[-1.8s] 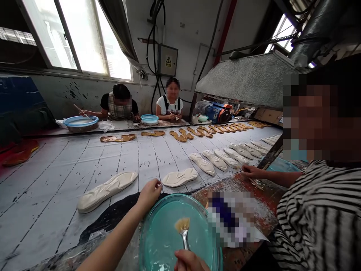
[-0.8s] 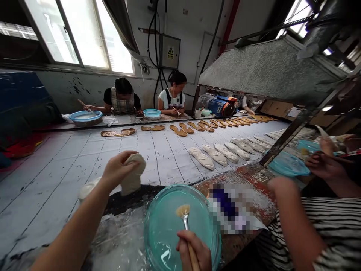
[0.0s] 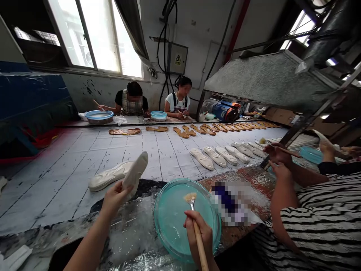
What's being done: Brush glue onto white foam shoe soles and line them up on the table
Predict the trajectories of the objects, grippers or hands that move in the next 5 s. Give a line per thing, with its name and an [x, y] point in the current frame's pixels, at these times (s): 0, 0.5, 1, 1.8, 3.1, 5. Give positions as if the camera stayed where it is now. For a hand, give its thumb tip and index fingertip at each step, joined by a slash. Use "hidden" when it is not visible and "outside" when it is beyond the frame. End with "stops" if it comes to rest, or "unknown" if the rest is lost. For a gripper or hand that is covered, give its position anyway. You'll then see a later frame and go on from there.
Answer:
wooden-handled glue brush: [195, 224] [209, 227] [184, 220] [187, 219] [148, 261] [170, 250]
white foam shoe sole: [133, 175] [128, 219] [131, 220] [134, 221] [139, 220] [129, 212]
left hand: [136, 186]/[132, 182] [124, 213]/[138, 209] [124, 215]/[140, 210] [127, 217]/[136, 212] [126, 219]/[147, 221] [122, 210]/[136, 202]
right hand: [189, 219]/[185, 215] [197, 214]/[192, 208] [174, 223]/[178, 231] [177, 219]/[181, 229] [150, 266]/[145, 267] [274, 168]/[261, 170]

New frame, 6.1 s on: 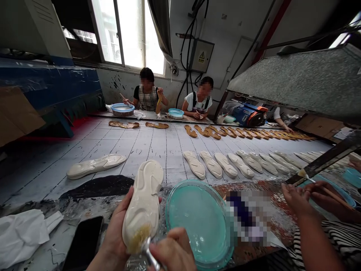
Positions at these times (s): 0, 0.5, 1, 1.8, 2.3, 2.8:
wooden-handled glue brush: [185, 252] [187, 255] [197, 249] [224, 226] [222, 222] [199, 217]
white foam shoe sole: [143, 206] [143, 213] [156, 224] [154, 219] [138, 224] [125, 228]
left hand: [141, 189]/[155, 191] [147, 196]/[158, 200] [155, 216]/[161, 203] [160, 208]/[166, 199] unknown

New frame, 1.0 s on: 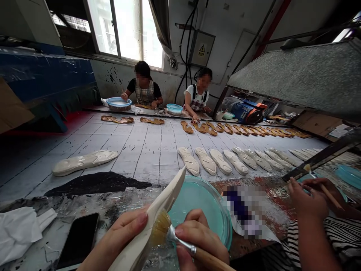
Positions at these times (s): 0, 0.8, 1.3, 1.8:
wooden-handled glue brush: [195, 251] [222, 226] [219, 220] [196, 214]
white foam shoe sole: [151, 224] [150, 219] [133, 223] [120, 226]
left hand: [150, 216]/[157, 202] [156, 206]/[162, 197] unknown
right hand: [180, 244]/[177, 234] [202, 206]/[201, 195] [196, 212]/[199, 200] [184, 211]/[184, 222]

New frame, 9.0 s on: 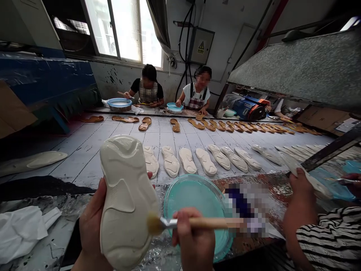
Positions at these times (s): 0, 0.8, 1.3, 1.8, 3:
wooden-handled glue brush: [195, 223] hidden hidden [193, 239] [222, 224]
white foam shoe sole: [127, 202] [115, 209] [116, 209] [98, 156] [94, 154]
left hand: [106, 179]/[134, 170] [126, 187]/[144, 166] [119, 184]/[145, 173] [95, 157]/[101, 158] [183, 152]/[181, 152]

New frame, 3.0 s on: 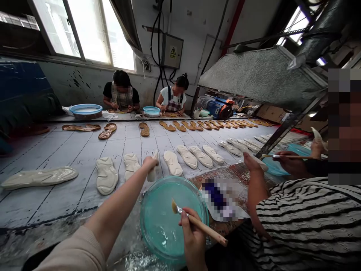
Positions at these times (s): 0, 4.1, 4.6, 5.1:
wooden-handled glue brush: [196, 222] hidden [179, 225] [177, 227]
white foam shoe sole: [153, 166] [91, 233] [94, 241] [96, 255]
left hand: [160, 157]/[158, 157] [101, 216]/[118, 215] [104, 230]/[113, 223] [109, 236]/[111, 241]

